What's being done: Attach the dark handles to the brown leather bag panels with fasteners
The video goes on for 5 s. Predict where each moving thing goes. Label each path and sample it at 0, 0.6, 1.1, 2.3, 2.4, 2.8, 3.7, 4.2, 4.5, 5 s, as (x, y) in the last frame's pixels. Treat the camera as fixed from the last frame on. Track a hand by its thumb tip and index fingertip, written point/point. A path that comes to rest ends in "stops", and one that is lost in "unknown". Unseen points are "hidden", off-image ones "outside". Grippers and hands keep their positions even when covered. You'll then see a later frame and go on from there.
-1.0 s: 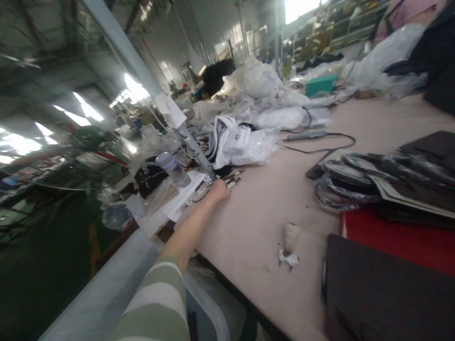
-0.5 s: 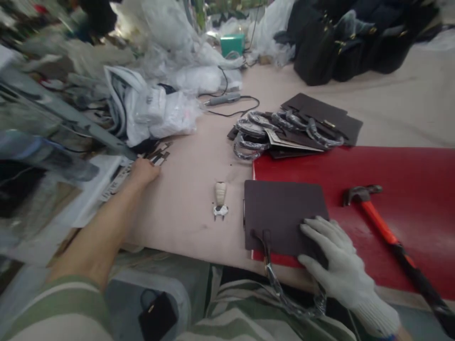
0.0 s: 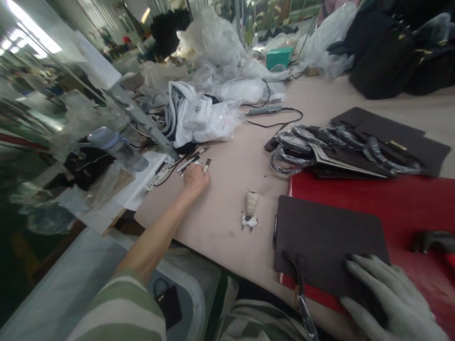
brown leather bag panel with handle: (328, 246) (336, 244) (335, 244) (327, 241) (324, 240) (324, 239) (324, 239) (327, 241) (324, 263) (330, 268)
thick black punch: hidden hidden hidden (281, 219) (281, 219) (278, 210) (296, 230) (310, 256) (308, 279) (305, 270)
left hand: (209, 174)/(206, 175) (277, 241)/(281, 230) (262, 228)/(264, 224) (282, 230)/(275, 217) (282, 230)/(274, 217) (279, 223)/(273, 211) (311, 239)/(293, 228) (319, 268)/(314, 254) (312, 287)/(311, 276) (320, 287)/(308, 267)
right hand: (353, 294)/(349, 265) (351, 294)/(351, 266) (351, 293)/(351, 266) (367, 304)/(359, 270) (370, 306)/(361, 271) (370, 305)/(361, 272) (370, 307)/(358, 273) (393, 336)/(374, 291) outside outside

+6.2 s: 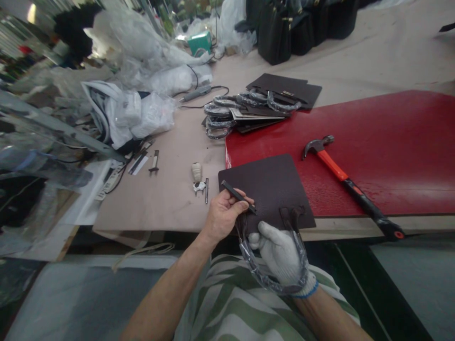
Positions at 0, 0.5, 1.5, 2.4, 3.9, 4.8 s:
brown leather bag panel with handle: (267, 192) (266, 192) (264, 191) (258, 181) (254, 178) (260, 184)
claw hammer with orange and black handle: (346, 179) (346, 179) (346, 179) (346, 179) (317, 203) (333, 195)
thick black punch: (237, 195) (238, 197) (239, 200) (249, 191) (252, 195) (248, 190)
left hand: (252, 201)/(243, 196) (252, 203)/(244, 198) (249, 206)/(247, 202) (252, 198)/(254, 195) stops
right hand: (259, 220)/(254, 227) (256, 219)/(250, 229) (252, 218)/(248, 221) (279, 242)/(281, 249) (313, 211)/(327, 215) (277, 233)/(272, 229)

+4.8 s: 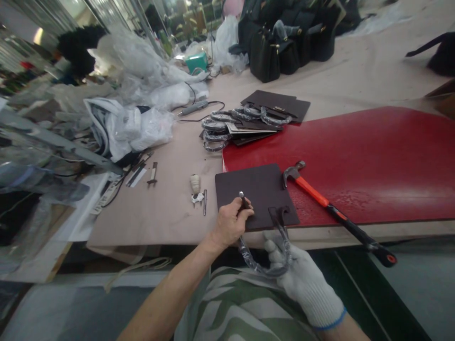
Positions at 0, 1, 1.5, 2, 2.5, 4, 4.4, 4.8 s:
brown leather bag panel with handle: (256, 195) (252, 206) (243, 205) (244, 204) (244, 204) (251, 201) stops
claw hammer with orange and black handle: (328, 205) (328, 205) (328, 205) (328, 205) (328, 205) (328, 205) (323, 200) (379, 204)
thick black punch: (245, 202) (236, 198) (227, 203) (231, 209) (230, 209) (256, 217) (257, 212) (257, 211)
left hand: (249, 211)/(251, 209) (247, 207)/(243, 202) (238, 209)/(233, 204) (241, 215)/(237, 210) (240, 217)/(237, 212) (258, 222)/(260, 219) stops
right hand: (274, 244)/(269, 240) (252, 231)/(252, 229) (243, 234)/(243, 230) (244, 234)/(241, 226) (243, 233)/(241, 230) (284, 253)/(287, 262) (325, 204)/(323, 202) (360, 216)/(340, 205)

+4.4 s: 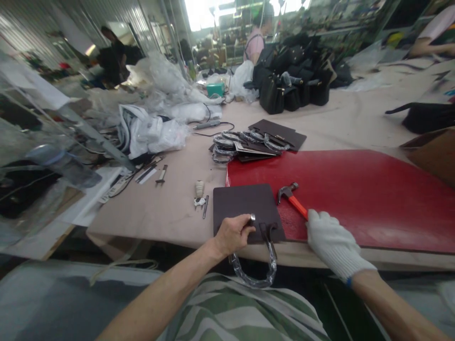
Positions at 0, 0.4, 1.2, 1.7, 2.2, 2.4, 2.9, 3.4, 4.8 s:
claw hammer with orange and black handle: (309, 218) (340, 214) (328, 217) (311, 213) stops
thick black punch: (252, 220) (251, 219) (252, 219) (249, 220) (202, 197) (190, 191) (190, 187) hidden (190, 193)
thin silver punch: (205, 207) (205, 207) (205, 207) (205, 207) (205, 207) (205, 207) (205, 207) (205, 207) (214, 197)
right hand: (310, 221)/(309, 220) (326, 220)/(316, 216) (323, 218)/(327, 222) (263, 235)/(264, 217) (261, 234)/(264, 217) (260, 230)/(267, 216) (268, 227)/(272, 214) (268, 228)/(271, 213) (268, 231)/(271, 215)

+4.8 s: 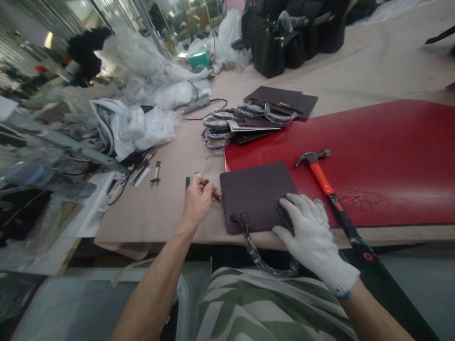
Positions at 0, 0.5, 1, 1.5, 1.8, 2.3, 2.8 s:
claw hammer with orange and black handle: (332, 195) (332, 195) (332, 195) (332, 195) (332, 197) (385, 198) (386, 233)
thin silver punch: (213, 192) (257, 199) (258, 200) (259, 207) (261, 206) stops
left hand: (215, 184)/(210, 184) (258, 202)/(255, 195) (259, 204)/(261, 203) (259, 210)/(265, 210) (261, 209)/(267, 211) (262, 212)/(267, 212) (263, 213)/(269, 212)
right hand: (280, 222)/(282, 202) (280, 222)/(283, 202) (281, 223)/(283, 202) (290, 214)/(291, 199) (329, 198)/(334, 191) (362, 201)/(349, 206) (338, 240)/(342, 244)

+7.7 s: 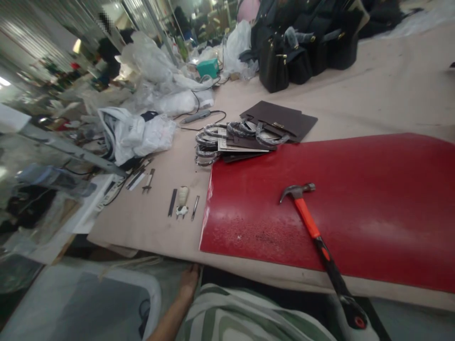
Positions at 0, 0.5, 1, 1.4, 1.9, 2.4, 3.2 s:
claw hammer with orange and black handle: (317, 238) (317, 238) (320, 237) (346, 239) (350, 241) (347, 235) (337, 224)
left hand: (196, 260)/(198, 267) (191, 241)/(196, 238) (202, 221)/(204, 220) (205, 221)/(204, 214) (208, 222)/(205, 207) (211, 223)/(207, 206) (212, 220)/(213, 206)
right hand: (338, 292)/(330, 297) (352, 292)/(365, 272) (323, 250)/(328, 243) (351, 250)/(361, 242) (360, 249)/(371, 239) (316, 219)/(325, 208) (322, 216)/(328, 207)

